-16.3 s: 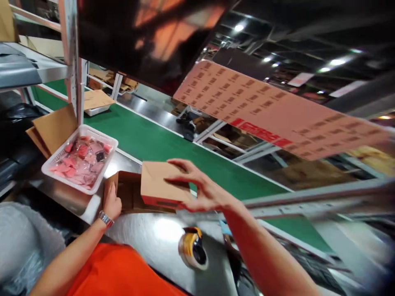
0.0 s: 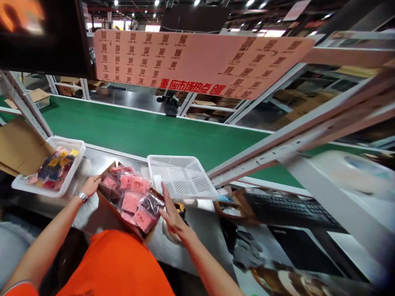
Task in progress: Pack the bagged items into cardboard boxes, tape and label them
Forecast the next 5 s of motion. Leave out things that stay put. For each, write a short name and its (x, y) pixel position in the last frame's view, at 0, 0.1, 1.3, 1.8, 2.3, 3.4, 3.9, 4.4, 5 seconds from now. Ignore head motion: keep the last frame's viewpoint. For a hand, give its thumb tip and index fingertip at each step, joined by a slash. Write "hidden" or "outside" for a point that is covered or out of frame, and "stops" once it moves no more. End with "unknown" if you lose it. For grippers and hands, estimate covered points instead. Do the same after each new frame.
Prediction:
brown cardboard shipping box: (127, 207) (127, 207) (126, 205) (126, 204) (128, 203) hidden (130, 204) (127, 203) (131, 199)
bunch of bagged pink items: (132, 198) (132, 199) (126, 202) (130, 200) (133, 200) (123, 194) (135, 209) (126, 200) (124, 199)
left hand: (102, 180)/(105, 183) (102, 180)/(106, 183) (106, 183)/(114, 178) (106, 187)/(115, 182) (106, 187)/(113, 182) unknown
right hand: (158, 209)/(157, 188) (159, 201)/(161, 181) (116, 202)/(113, 187) (121, 209)/(120, 192) (115, 195)/(113, 185) (125, 214)/(120, 197) (119, 195)/(119, 194) (130, 200)/(121, 185) (126, 205)/(125, 190)

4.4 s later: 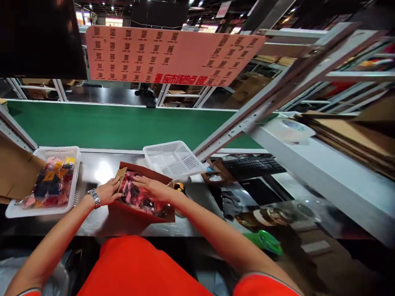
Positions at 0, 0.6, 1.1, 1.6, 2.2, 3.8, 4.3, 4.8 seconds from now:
brown cardboard shipping box: (142, 199) (143, 194) (143, 200) (145, 197) (144, 196) (143, 207) stops
bunch of bagged pink items: (141, 197) (136, 195) (138, 196) (141, 195) (141, 186) hidden hidden hidden
left hand: (121, 195)/(124, 184) (131, 218)/(127, 186) (123, 217)/(121, 190) (123, 214)/(119, 192) (129, 201)/(120, 189) (149, 229)/(147, 201) stops
right hand: (144, 195)/(132, 183) (140, 201)/(135, 187) (125, 208)/(123, 207) (148, 198)/(142, 197) (151, 203)/(140, 193) unknown

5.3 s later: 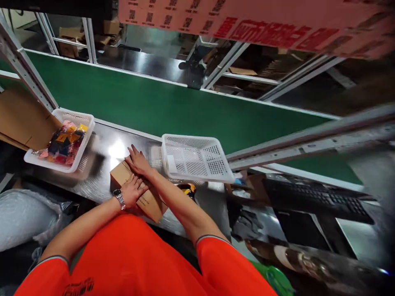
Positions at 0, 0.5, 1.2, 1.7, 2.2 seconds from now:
yellow tape dispenser with tape roll: (188, 193) (188, 193) (188, 193) (190, 199) (205, 211)
left hand: (139, 209)/(147, 188) (138, 208)/(149, 186) (133, 205)/(149, 193) (136, 199)/(147, 192) (137, 204)/(148, 194)
right hand: (126, 155)/(129, 146) (158, 186)/(160, 178) (162, 198)/(166, 188) (180, 201)/(187, 197) (207, 216)/(207, 202)

